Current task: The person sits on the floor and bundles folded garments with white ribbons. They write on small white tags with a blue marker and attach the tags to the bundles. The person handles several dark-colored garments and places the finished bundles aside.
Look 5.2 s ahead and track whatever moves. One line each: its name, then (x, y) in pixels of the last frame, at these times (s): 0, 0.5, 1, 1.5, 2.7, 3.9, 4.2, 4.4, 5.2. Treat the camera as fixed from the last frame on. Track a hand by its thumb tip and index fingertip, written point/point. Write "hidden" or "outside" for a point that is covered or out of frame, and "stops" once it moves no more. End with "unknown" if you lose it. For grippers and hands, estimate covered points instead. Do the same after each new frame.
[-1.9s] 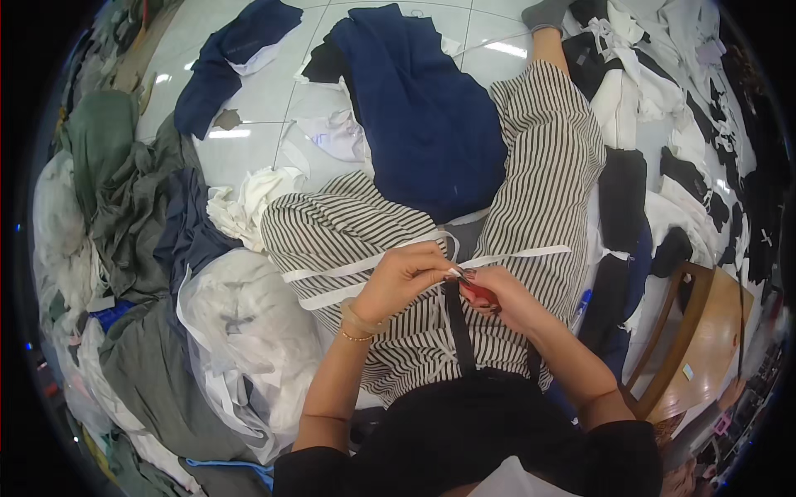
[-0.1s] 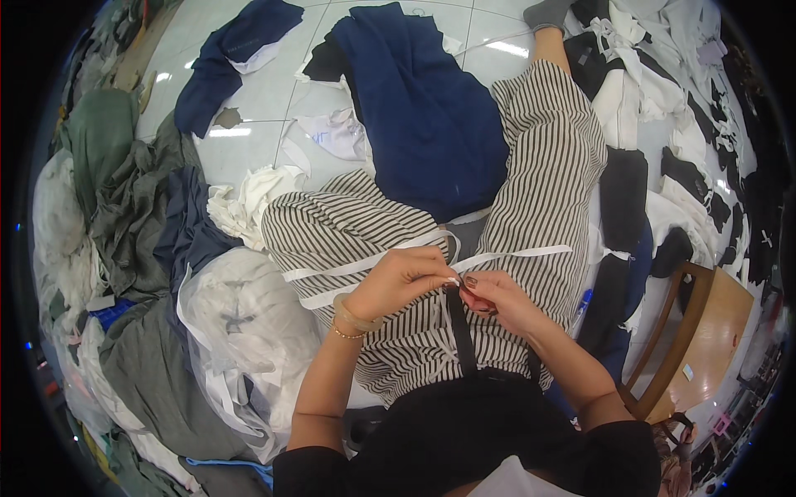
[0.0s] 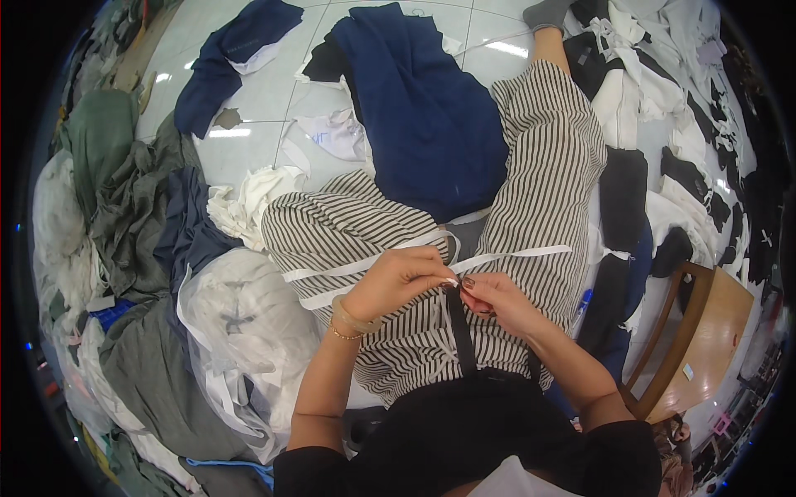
red thread snips: (476, 297) (472, 290) (471, 290) (527, 265) (664, 222) hidden hidden hidden hidden
short white ribbon: (504, 256) (489, 247) (489, 247) (488, 249) (628, 217) (564, 136) (557, 136) (557, 135) (459, 114)
long white ribbon: (342, 270) (340, 270) (340, 270) (331, 275) (306, 319) hidden hidden hidden hidden
stack of navy garment pieces: (427, 118) (427, 118) (427, 118) (427, 118) (427, 118) (427, 118) (421, 97) stops
left hand: (441, 281)/(450, 274) (434, 272)/(443, 266) (443, 278)/(449, 271) (414, 261)/(421, 255) (318, 377)/(309, 376) (381, 136)/(360, 131) (404, 123)/(375, 116) (410, 125)/(387, 110) (431, 137)/(406, 112)
right hand: (467, 280)/(471, 306) (465, 272)/(467, 303) (463, 270)/(464, 302) (518, 248)/(514, 271) (653, 217)/(657, 215) (575, 94)/(573, 100) (520, 100)/(520, 106) (515, 102)/(513, 107) (390, 95)/(409, 68)

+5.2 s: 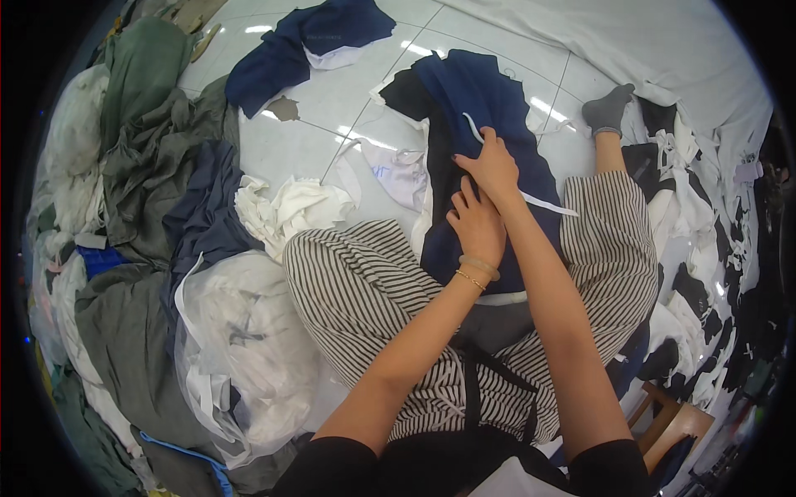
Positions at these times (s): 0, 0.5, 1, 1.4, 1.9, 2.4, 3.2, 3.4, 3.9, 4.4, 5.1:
short white ribbon: (522, 196) (532, 201) (540, 205) (509, 195) (540, 215) (546, 212) (552, 214) (554, 215) hidden hidden (533, 221)
left hand: (490, 210)/(476, 179) (489, 229)/(473, 194) (489, 211)/(458, 185) (484, 159)/(464, 148) (472, 159)/(478, 144) (506, 148)/(475, 147) (489, 152)/(479, 148) (490, 152)/(481, 150) stops
right hand: (464, 155)/(489, 132) (478, 151)/(487, 133) (479, 152)/(483, 136) (495, 150)/(497, 142) (514, 162)/(528, 154) (509, 172)/(515, 158) (521, 194)/(531, 174) (517, 178)/(518, 159) (521, 163)/(524, 155) (517, 156)/(515, 157) (517, 156)/(513, 159)

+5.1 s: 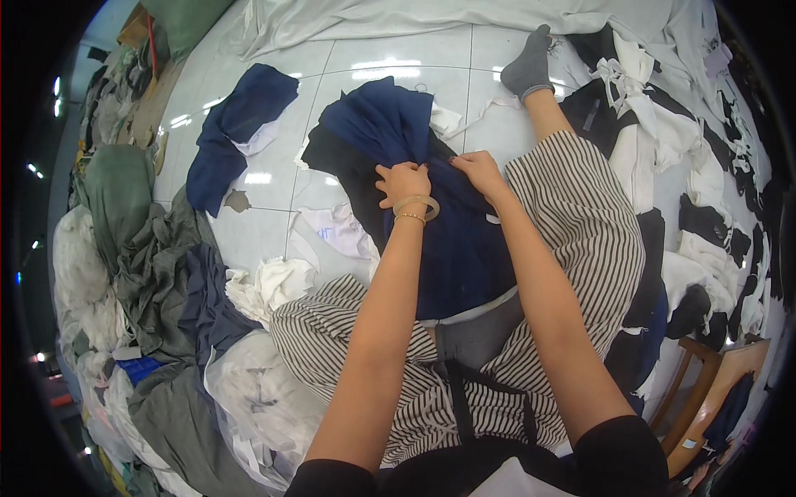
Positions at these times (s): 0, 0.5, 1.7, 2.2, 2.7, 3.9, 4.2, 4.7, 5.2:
short white ribbon: (493, 219) hidden (483, 226) (464, 254) (445, 282) (478, 290) (487, 293) (498, 255) (479, 265)
stack of navy garment pieces: (437, 193) (437, 191) (433, 190) (438, 197) (432, 202) (416, 207) stops
left hand: (423, 167)/(416, 169) (423, 168)/(417, 170) (429, 174)/(411, 178) (418, 174)/(410, 172) (423, 192)/(395, 180) (438, 187)/(411, 195) (420, 193)/(415, 196) (418, 195)/(418, 200) (425, 197)/(420, 201)
right hand: (450, 160)/(450, 163) (454, 158)/(453, 144) (432, 200)/(433, 187) (484, 241)/(491, 231) (415, 304)/(420, 267) (428, 239)/(426, 215) (431, 220)/(436, 214) (461, 202)/(468, 209) (430, 224)/(438, 226)

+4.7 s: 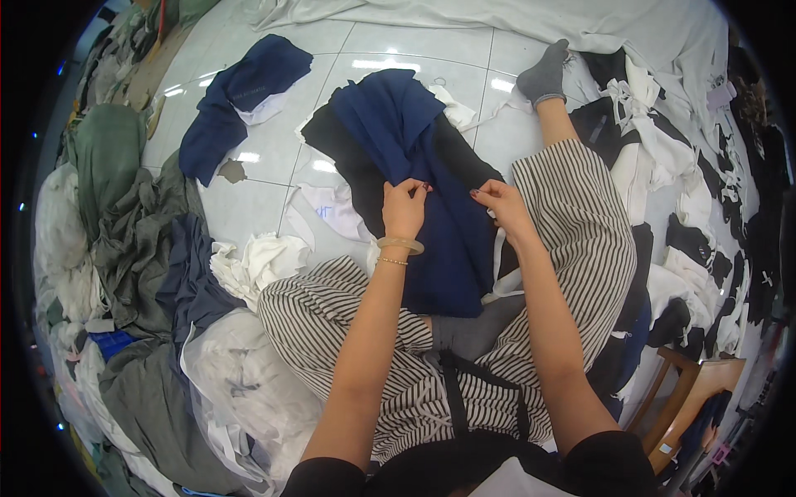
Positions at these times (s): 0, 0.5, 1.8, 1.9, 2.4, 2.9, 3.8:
short white ribbon: (499, 250) (482, 257) (523, 248) (525, 247) (516, 239) hidden hidden
left hand: (426, 183)/(424, 188) (433, 186)/(426, 189) (420, 198)/(425, 184) (424, 199)/(426, 187) (432, 198)/(420, 172) (438, 191)/(421, 164) (440, 206)/(397, 190)
right hand: (468, 194)/(474, 202) (438, 212)/(444, 215) (518, 185)/(518, 164) (527, 185)/(526, 167) (497, 182)/(495, 182) (427, 180)/(420, 180) (525, 67)/(550, 42)

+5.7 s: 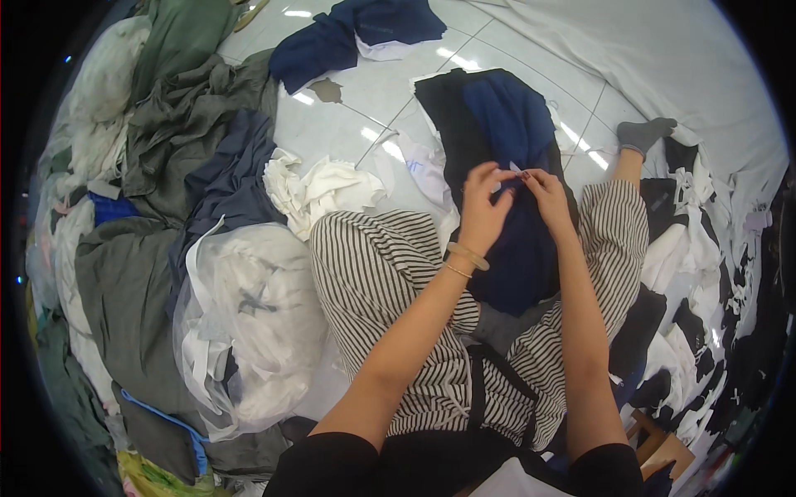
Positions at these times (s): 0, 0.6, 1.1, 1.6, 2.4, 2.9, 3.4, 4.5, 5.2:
short white ribbon: (514, 170) (526, 188) (523, 178) stops
white paper with blue writing: (425, 168) (391, 174) (384, 174) (324, 173) (318, 166) (370, 136) (373, 119) (381, 141) (381, 141)
blank white fabric tag: hidden hidden hidden hidden hidden hidden hidden (275, 173) (292, 173)
left hand: (500, 188)/(504, 170) (395, 194)/(384, 192) (382, 186)/(371, 185) (290, 184)/(289, 181) (287, 176)/(277, 140) (335, 156)/(335, 106) (358, 127)/(342, 87) (304, 181)/(297, 180) (328, 173)/(318, 159)
right hand: (525, 175)/(522, 175) (494, 200)/(496, 189) (457, 199)/(455, 183) (424, 212)/(418, 186) (376, 169)/(380, 153) (396, 116)/(378, 122) (402, 97)/(407, 97) (696, 351)/(649, 390) (715, 334)/(654, 384)

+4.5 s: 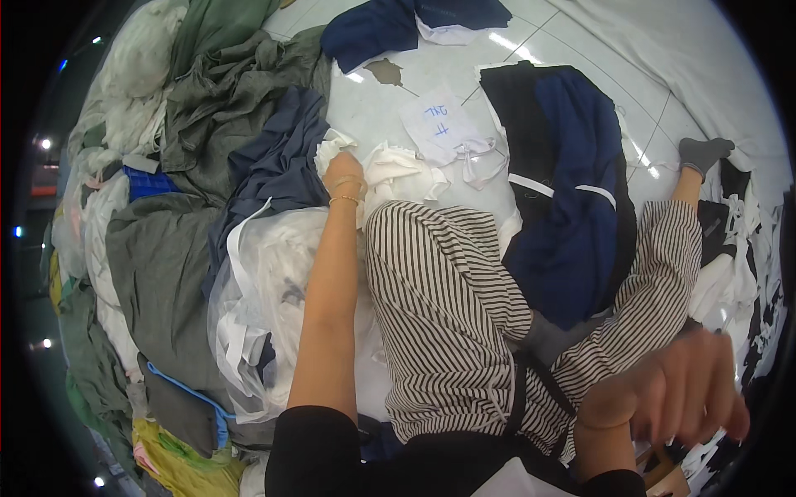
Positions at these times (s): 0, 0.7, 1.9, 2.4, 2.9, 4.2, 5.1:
blank white fabric tag: (333, 148) (352, 150) (400, 83) (617, 382) (630, 386) (617, 380) hidden
blue marker: hidden hidden (575, 420) (643, 408) (604, 425) (633, 388) (642, 406)
blue marker cap: hidden hidden hidden hidden (577, 417) (599, 348) hidden
left hand: (364, 159)/(356, 157) (391, 153)/(381, 138) (367, 78)/(378, 78) (579, 388)/(590, 386) (567, 423)/(576, 410) (594, 385)/(621, 356) unknown
right hand: (734, 417)/(687, 442) (750, 403)/(691, 436) (577, 413)/(581, 416) (638, 407)/(636, 405) (610, 423)/(602, 421) (626, 373)/(642, 374) (637, 383)/(643, 380)

